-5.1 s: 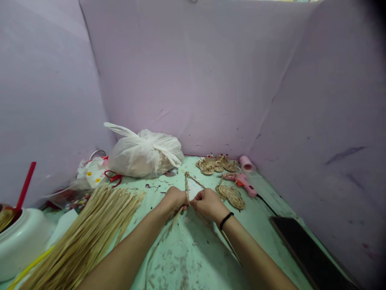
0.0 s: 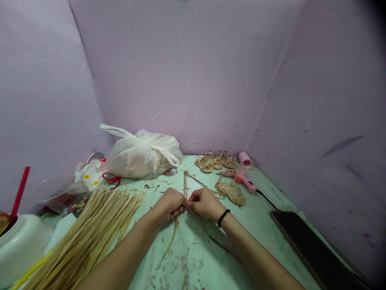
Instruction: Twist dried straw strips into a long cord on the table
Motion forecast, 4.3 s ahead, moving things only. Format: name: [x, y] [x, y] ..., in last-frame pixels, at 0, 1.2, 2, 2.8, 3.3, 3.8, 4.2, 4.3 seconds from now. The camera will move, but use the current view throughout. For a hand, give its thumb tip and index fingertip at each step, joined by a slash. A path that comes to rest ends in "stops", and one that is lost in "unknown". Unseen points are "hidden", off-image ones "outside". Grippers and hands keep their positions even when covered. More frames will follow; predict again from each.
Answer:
left hand: [186, 206]/[184, 208] [183, 211]/[183, 213] [185, 207]/[187, 210] [183, 212]/[183, 215] [184, 206]/[182, 210] [177, 217]/[177, 217] unknown
right hand: [190, 207]/[190, 207] [188, 208]/[189, 209] [186, 206]/[187, 206] [186, 216]/[187, 220] [188, 198]/[189, 205] [186, 212]/[187, 214] stops

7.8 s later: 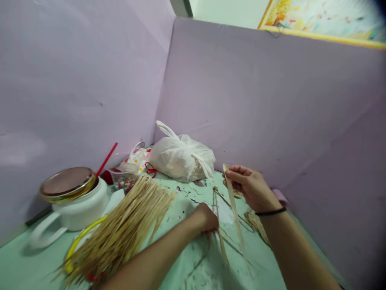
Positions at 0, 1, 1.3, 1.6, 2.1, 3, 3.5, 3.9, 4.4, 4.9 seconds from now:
twisted straw cord: [217, 214] [223, 220] [224, 220] [221, 220] [222, 219] [228, 218] [225, 220] stops
dried straw strip: [236, 214] [255, 266] [257, 260] [257, 266] [212, 260] [201, 248] [200, 257] [203, 262] [209, 265] hidden
left hand: [220, 228]/[217, 228] [224, 226]/[222, 229] [223, 227]/[221, 229] [217, 228]/[218, 230] [217, 228]/[219, 233] [229, 225]/[227, 229] [224, 229]/[225, 233] [223, 231]/[225, 234] [219, 225]/[219, 227] [232, 248]/[232, 242]
right hand: [224, 175]/[226, 175] [226, 228]/[230, 232] [229, 231]/[233, 232] [226, 231]/[228, 233] [228, 233]/[222, 233] [229, 232]/[229, 225] [228, 229]/[229, 235] [226, 227]/[227, 232] [226, 230]/[227, 233] [227, 230]/[228, 230]

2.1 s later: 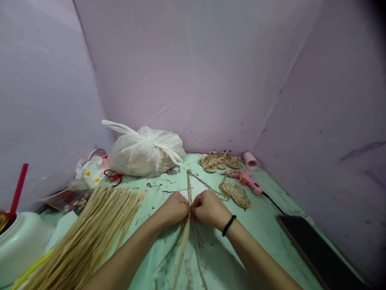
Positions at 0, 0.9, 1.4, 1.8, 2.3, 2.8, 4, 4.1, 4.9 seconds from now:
dried straw strip: [183, 247] [165, 243] [167, 252] [172, 254] [179, 254] hidden hidden hidden hidden
left hand: [185, 213]/[187, 218] [194, 207]/[193, 211] [191, 212]/[194, 215] [191, 214]/[193, 216] [187, 210]/[186, 212] [200, 228]/[204, 220] [194, 212]/[195, 216] [194, 213]/[196, 217] [197, 212]/[195, 213]
right hand: [198, 213]/[193, 216] [193, 214]/[193, 207] [195, 210]/[196, 216] [193, 209]/[195, 214] [194, 212]/[196, 214] [195, 212]/[195, 211] [201, 210]/[200, 213] [203, 213]/[203, 217] [194, 212]/[196, 215]

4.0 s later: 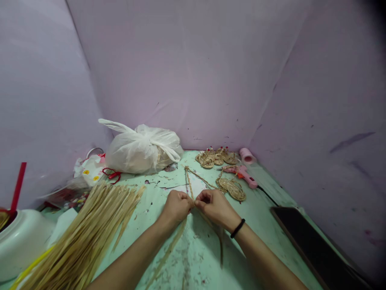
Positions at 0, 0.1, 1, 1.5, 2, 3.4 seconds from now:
left hand: [191, 206]/[192, 210] [191, 207]/[193, 210] [193, 206]/[192, 207] [186, 214]/[183, 220] [202, 225]/[199, 226] [190, 209]/[189, 211]

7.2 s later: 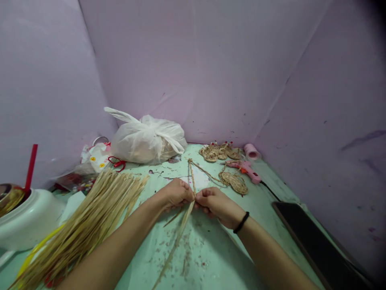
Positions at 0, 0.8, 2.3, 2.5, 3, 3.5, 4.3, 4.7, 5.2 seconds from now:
dried straw strip: hidden hidden [166, 218] [165, 223] [164, 227] [165, 226] [187, 246] [208, 245] [218, 239]
left hand: [193, 199]/[192, 201] [161, 178]/[163, 181] [186, 198]/[185, 199] [187, 199]/[186, 200] [188, 199]/[187, 200] [190, 201]/[184, 205] [191, 202]/[193, 205] [193, 204]/[192, 207] [191, 204]/[191, 208]

